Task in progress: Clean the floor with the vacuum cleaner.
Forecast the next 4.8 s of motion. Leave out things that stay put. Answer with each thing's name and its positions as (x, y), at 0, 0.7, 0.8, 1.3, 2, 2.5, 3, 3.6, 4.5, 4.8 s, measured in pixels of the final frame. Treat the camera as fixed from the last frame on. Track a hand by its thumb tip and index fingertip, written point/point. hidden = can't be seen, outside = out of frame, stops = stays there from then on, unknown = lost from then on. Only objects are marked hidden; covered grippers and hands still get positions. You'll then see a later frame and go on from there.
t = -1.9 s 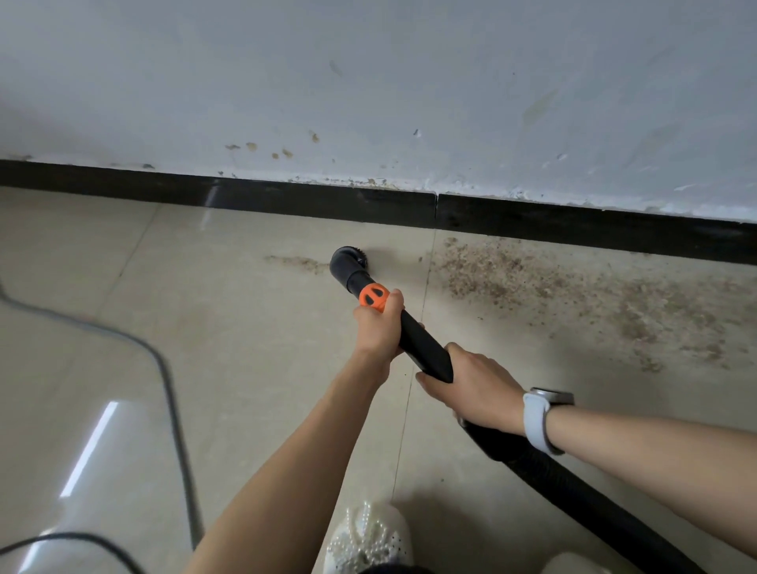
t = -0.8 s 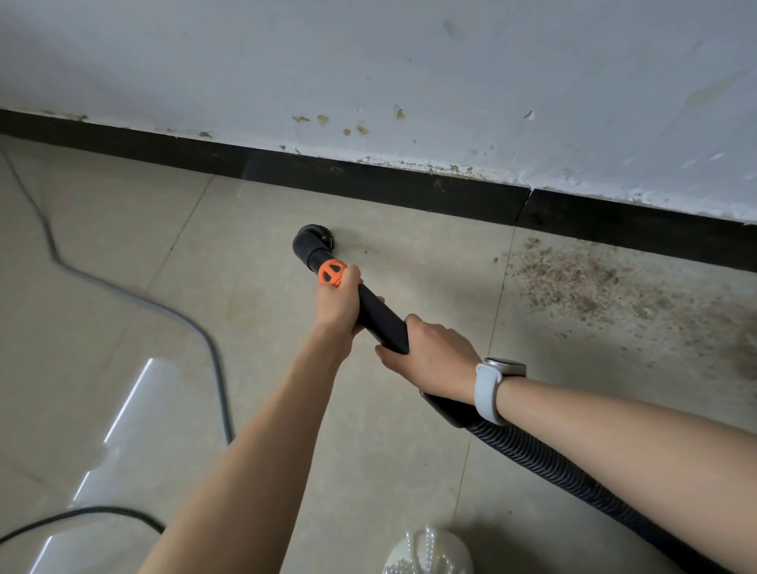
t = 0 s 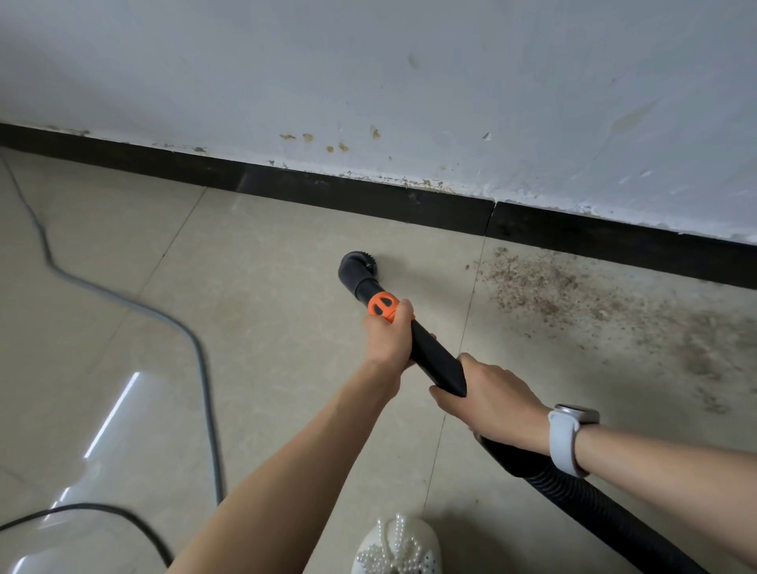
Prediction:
black vacuum hose wand with orange collar and round brush: (383, 307) (368, 355) (380, 357) (401, 345) (488, 371) (487, 424) (528, 450) (568, 493) (544, 384) (515, 337)
left hand: (407, 306)/(399, 312) (359, 330)/(361, 348) (373, 335)/(376, 352) (351, 393)/(322, 363) (353, 439)/(313, 371) (352, 439)/(314, 371) (362, 415)/(343, 366) (371, 422)/(350, 368) (405, 418)/(380, 356) (397, 414)/(380, 356)
right hand: (430, 385)/(459, 386) (418, 415)/(441, 403) (428, 414)/(452, 403) (403, 353)/(405, 325) (477, 377)/(478, 362) (477, 433)/(470, 407) (519, 468)/(511, 440) (566, 513)/(557, 490) (534, 390)/(524, 365) (507, 347)/(509, 339)

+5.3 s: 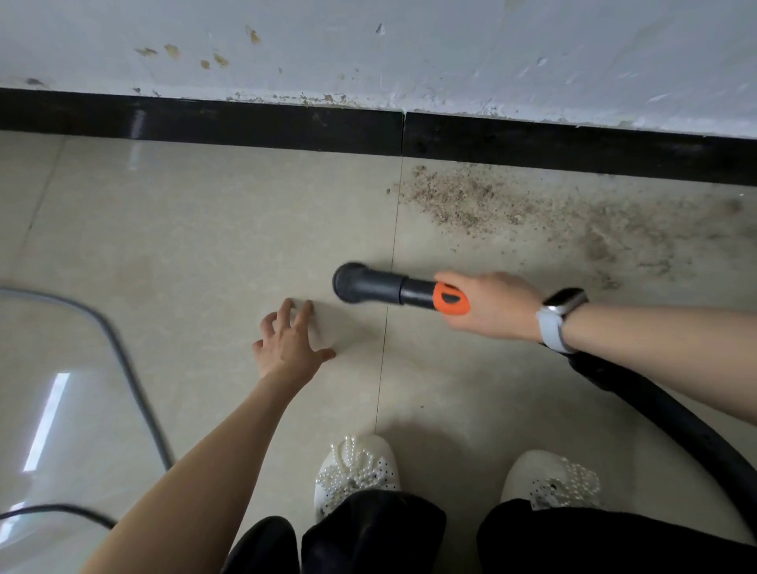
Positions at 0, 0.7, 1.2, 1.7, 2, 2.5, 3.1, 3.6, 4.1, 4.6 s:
black vacuum hose wand with orange collar and round brush: (451, 298) (502, 338) (442, 334) (504, 412) (521, 408) (516, 461) (506, 420) (504, 294) (474, 285) (456, 236)
left hand: (332, 346)/(305, 298) (355, 345)/(347, 306) (344, 354)/(330, 311) (362, 352)/(341, 305) (364, 350)/(339, 305) (364, 349)/(340, 305) (367, 347)/(340, 303) (380, 332)/(359, 294) (374, 335)/(349, 286) (358, 335)/(326, 278)
right hand: (444, 308)/(441, 297) (499, 352)/(492, 330) (423, 340)/(409, 300) (485, 421)/(471, 384) (497, 418)/(500, 388) (494, 476)/(487, 433) (483, 435)/(479, 399) (482, 299)/(486, 277) (473, 298)/(478, 273) (464, 267)/(487, 265)

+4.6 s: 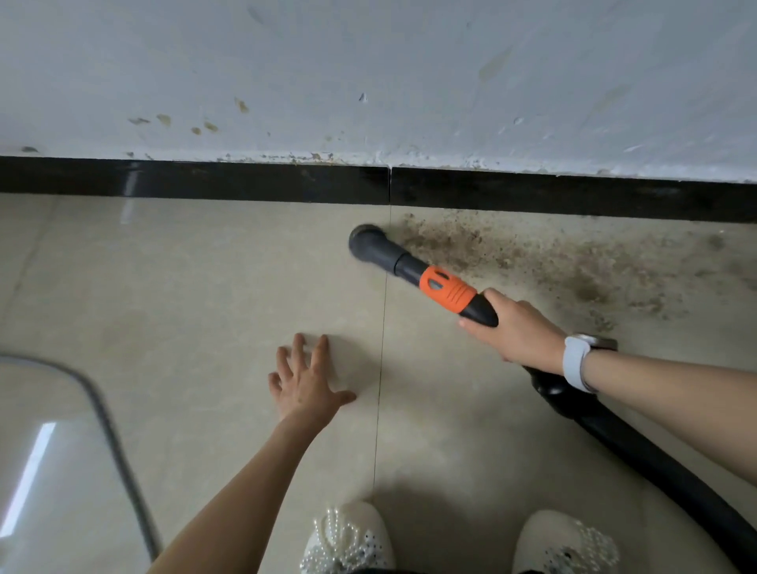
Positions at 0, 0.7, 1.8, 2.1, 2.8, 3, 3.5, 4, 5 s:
black vacuum hose wand with orange collar and round brush: (447, 289) (498, 271) (418, 253) (548, 235) hidden hidden hidden hidden (374, 357)
left hand: (353, 389)/(318, 331) (353, 387)/(318, 331) (355, 375)/(340, 338) (395, 272)/(379, 265) unknown
right hand: (457, 320)/(480, 317) (504, 305)/(528, 306) (430, 283)/(448, 277) (565, 277)/(600, 275) unknown

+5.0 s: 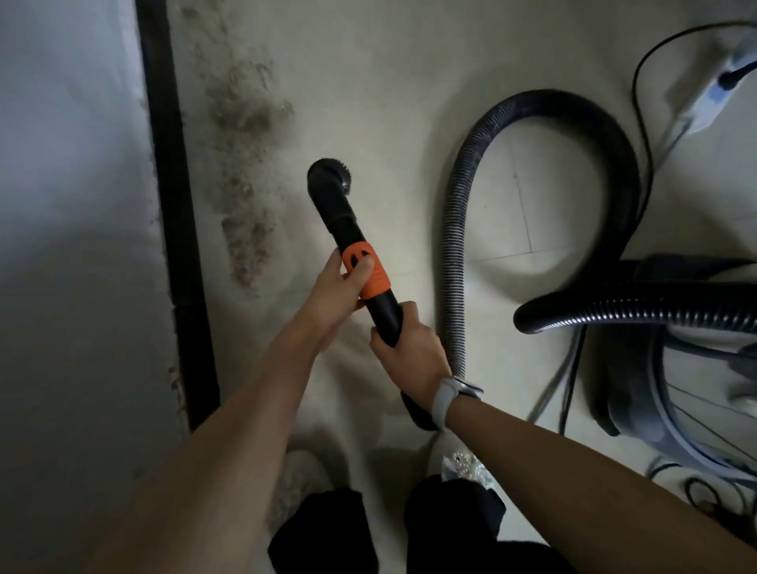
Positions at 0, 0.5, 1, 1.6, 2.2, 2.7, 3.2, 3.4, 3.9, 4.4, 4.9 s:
black vacuum hose wand with orange collar and round brush: (367, 271) (453, 240) (491, 259) (315, 293) (296, 314) (329, 325) (315, 303) (312, 284) (291, 254) (262, 207) (258, 188)
left hand: (370, 255)/(364, 242) (415, 243)/(408, 234) (406, 271)/(395, 257) (293, 263)/(299, 268) (275, 289)/(282, 286) (288, 370)/(219, 350) (286, 370)/(225, 343) (288, 366)/(229, 336) (278, 318)/(221, 288) (281, 315)/(213, 275) (281, 313)/(211, 273)
right hand: (372, 325)/(391, 318) (430, 288)/(441, 285) (461, 304)/(465, 305) (340, 338)/(356, 325) (291, 327)/(297, 300) (318, 345)/(323, 321) (307, 322)/(319, 313) (301, 302)/(314, 296) (279, 269)/(291, 264) (250, 223)/(263, 218) (248, 205)/(258, 199)

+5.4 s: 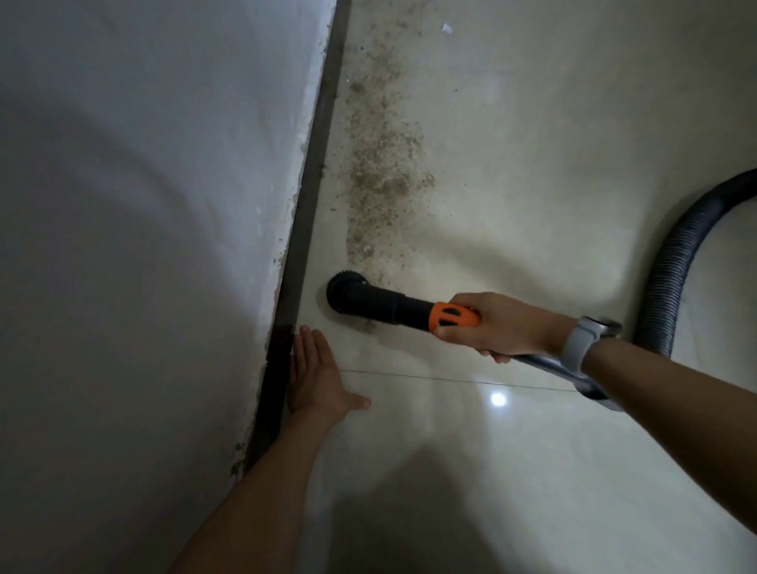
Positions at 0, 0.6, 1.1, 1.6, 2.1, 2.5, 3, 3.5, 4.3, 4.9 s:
black vacuum hose wand with orange collar and round brush: (454, 317) (478, 335) (459, 347) (437, 291) (441, 331) (428, 320) (425, 322) (423, 241) (417, 188) (425, 176)
left hand: (373, 397)/(310, 327) (367, 398)/(307, 336) (337, 337)/(309, 328) (321, 295)/(307, 310) (395, 331)/(368, 351) (377, 316)/(350, 336) (379, 322)/(385, 332) (382, 228)/(387, 240) (382, 173)/(388, 186) (385, 160)/(389, 175)
right hand: (432, 331)/(446, 331) (457, 347)/(479, 351) (442, 363)/(468, 363) (422, 305)/(438, 307) (449, 351)/(461, 336) (468, 328)/(462, 305) (480, 328)/(474, 303) (469, 260)/(479, 244) (457, 209)/(472, 196) (465, 200)/(478, 190)

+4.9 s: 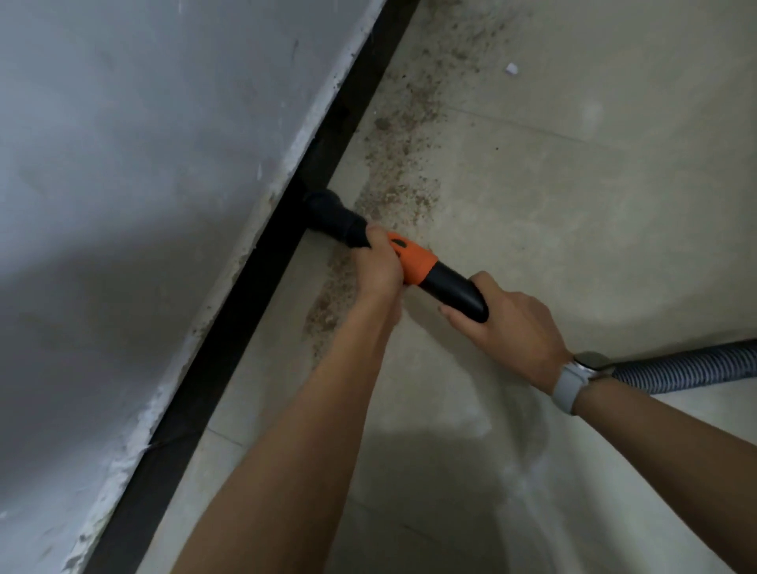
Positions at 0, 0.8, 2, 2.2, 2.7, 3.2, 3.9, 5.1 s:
black vacuum hose wand with orange collar and round brush: (410, 258) (413, 379) (439, 204) (413, 263) (410, 257) (394, 308) (436, 358) (473, 205)
left hand: (370, 226)/(380, 239) (367, 351)/(364, 365) (408, 170)/(415, 190) (369, 233)/(379, 250) (371, 224)/(377, 245) (353, 281)/(359, 294) (394, 333)/(397, 340) (356, 330)/(330, 314)
right hand: (441, 309)/(467, 296) (458, 430)/(474, 402) (457, 252)/(489, 249) (446, 306)/(467, 291) (434, 301)/(462, 290) (431, 350)/(454, 339) (491, 400)/(513, 375) (500, 256)/(538, 254)

